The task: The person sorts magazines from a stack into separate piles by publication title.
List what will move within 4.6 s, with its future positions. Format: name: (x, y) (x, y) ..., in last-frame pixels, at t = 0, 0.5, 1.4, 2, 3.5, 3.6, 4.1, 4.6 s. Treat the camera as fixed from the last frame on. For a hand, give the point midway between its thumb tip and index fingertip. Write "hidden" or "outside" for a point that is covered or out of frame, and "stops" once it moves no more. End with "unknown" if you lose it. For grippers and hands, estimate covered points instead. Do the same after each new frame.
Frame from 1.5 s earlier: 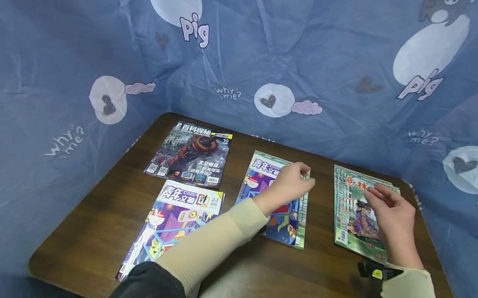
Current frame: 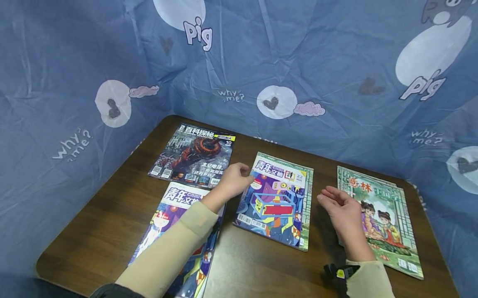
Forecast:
purple illustrated magazine: (273, 200) (273, 200) (273, 200) (273, 201) (273, 200) (274, 198) (277, 191) (271, 196)
right hand: (316, 188) (308, 191) (301, 193) (299, 193) (299, 193) (299, 193) (295, 197) (290, 203)

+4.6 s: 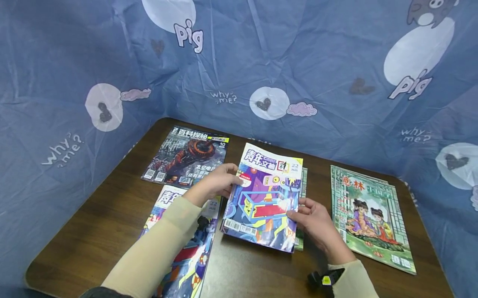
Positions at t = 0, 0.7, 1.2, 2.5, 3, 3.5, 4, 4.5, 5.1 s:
purple illustrated magazine: (264, 197) (237, 214) (213, 232) (188, 245) (197, 240) stops
left hand: (240, 178) (215, 190) (197, 203) (170, 214) (189, 195) (225, 175) (237, 174) (241, 175) (242, 175)
right hand: (284, 203) (259, 223) (239, 238) (218, 253) (237, 233) (269, 200) (293, 189) (306, 188) (307, 191)

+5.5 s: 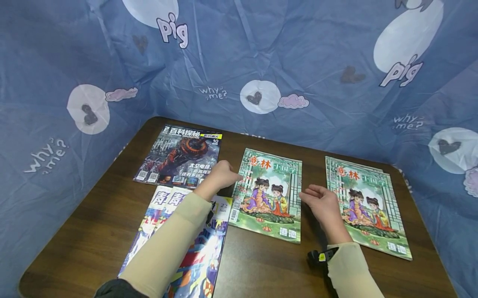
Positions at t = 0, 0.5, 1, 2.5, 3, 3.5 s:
green magazine with two girls on the cover: (267, 195) (267, 195) (268, 193) (283, 185) (309, 190) (347, 197)
left hand: (236, 174) (238, 175) (239, 171) (255, 169) (276, 173) (308, 177)
right hand: (299, 187) (296, 188) (295, 188) (306, 188) (332, 190) (364, 197)

